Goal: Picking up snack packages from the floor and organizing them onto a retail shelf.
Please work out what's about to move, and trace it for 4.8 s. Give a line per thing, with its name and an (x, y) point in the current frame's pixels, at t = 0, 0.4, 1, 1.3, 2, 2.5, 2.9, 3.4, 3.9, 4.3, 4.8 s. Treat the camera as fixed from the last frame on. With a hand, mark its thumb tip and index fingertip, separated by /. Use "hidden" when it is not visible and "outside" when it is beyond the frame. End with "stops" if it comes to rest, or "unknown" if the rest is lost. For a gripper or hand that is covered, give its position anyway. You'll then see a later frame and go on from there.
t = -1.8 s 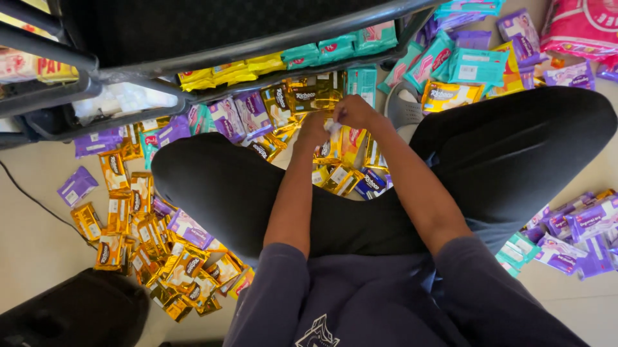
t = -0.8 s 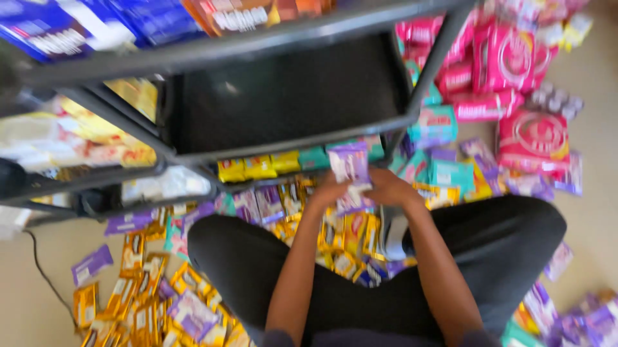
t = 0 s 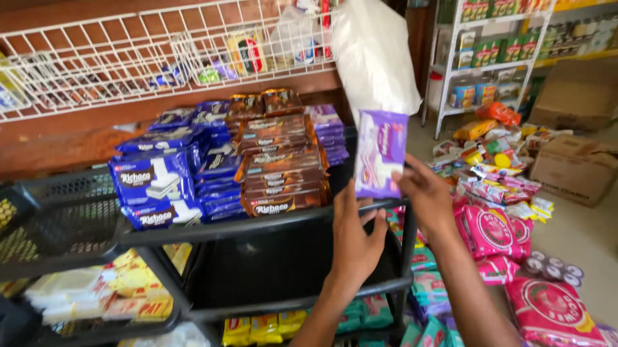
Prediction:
purple wafer pack: (380, 154) (342, 100) (316, 105) (315, 106) (313, 105) (315, 106) (316, 107) hidden hidden hidden hidden
left hand: (378, 210)/(355, 180) (366, 145)/(328, 125) (360, 168)/(340, 141) (362, 165)/(339, 136) (343, 140)/(323, 119) (345, 150)/(328, 125) (368, 171)/(363, 149) (258, 302)/(257, 296) outside outside outside/(204, 346)
right hand: (397, 178)/(402, 157) (358, 104)/(357, 102) (331, 106)/(332, 107) (333, 109)/(333, 108) (325, 110)/(325, 110) (329, 110)/(327, 110) (376, 107)/(364, 110) (317, 293)/(311, 293) outside outside outside

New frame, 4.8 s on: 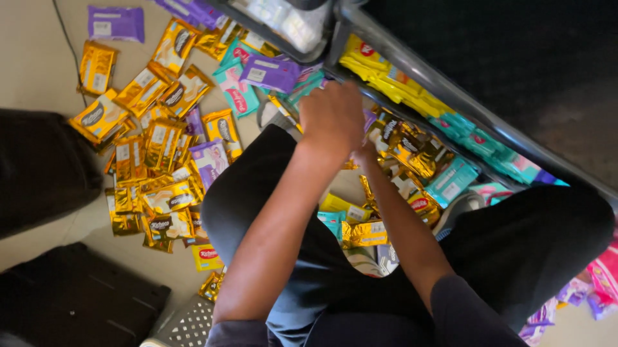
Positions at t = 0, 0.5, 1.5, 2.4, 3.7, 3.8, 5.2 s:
purple wafer pack: (368, 120) (369, 174) (547, 275) outside hidden hidden hidden
left hand: (349, 116)/(344, 99) (443, 135)/(428, 114) (491, 210)/(480, 186) (588, 276)/(617, 262) unknown
right hand: (340, 150)/(346, 140) (371, 183)/(373, 183) (509, 279)/(510, 268) (584, 306)/(604, 301) unknown

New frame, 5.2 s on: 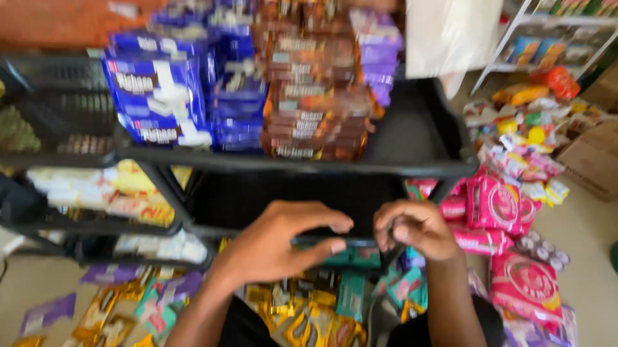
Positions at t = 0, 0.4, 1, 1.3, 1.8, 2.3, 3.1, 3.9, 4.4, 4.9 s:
blue Richoco wafer pack: outside outside outside outside outside (326, 316) (353, 318) (316, 262) (218, 117) (214, 49)
left hand: (340, 249)/(349, 226) (273, 249)/(281, 235) (252, 269)/(245, 259) (257, 272)/(249, 259) (276, 279)/(270, 262) (307, 317)/(307, 297) (331, 327)/(350, 279) (288, 285)/(279, 259) (204, 171)/(181, 144) (205, 59)/(194, 52)
right hand: (406, 227)/(388, 224) (383, 258)/(372, 257) outside outside outside (337, 328)/(336, 318) (365, 307)/(363, 291) (354, 270)/(365, 226) (237, 195)/(240, 100) (231, 91)/(237, 39)

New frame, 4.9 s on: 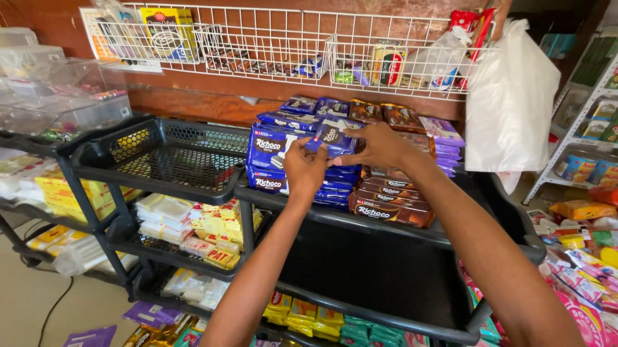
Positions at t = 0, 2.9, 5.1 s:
left hand: (323, 145)/(314, 139) outside outside
right hand: (338, 168)/(346, 134) outside unknown

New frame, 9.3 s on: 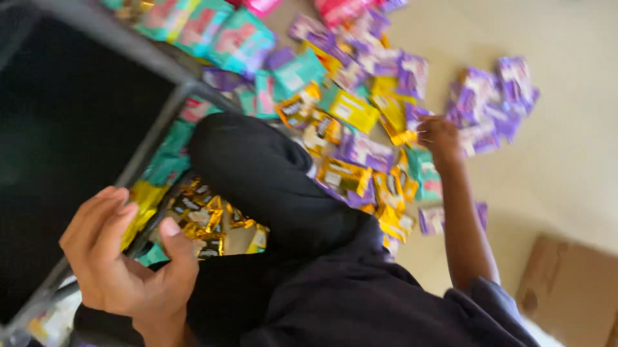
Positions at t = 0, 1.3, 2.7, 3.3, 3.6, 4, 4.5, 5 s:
purple wafer pack: (367, 151) (373, 163) outside outside outside outside outside outside
left hand: (164, 216)/(128, 205) (343, 151)/(339, 150) outside outside outside outside outside (249, 172)/(207, 135)
right hand: (434, 119)/(423, 121) (382, 165)/(384, 159) outside outside outside outside outside (314, 154)/(308, 150)

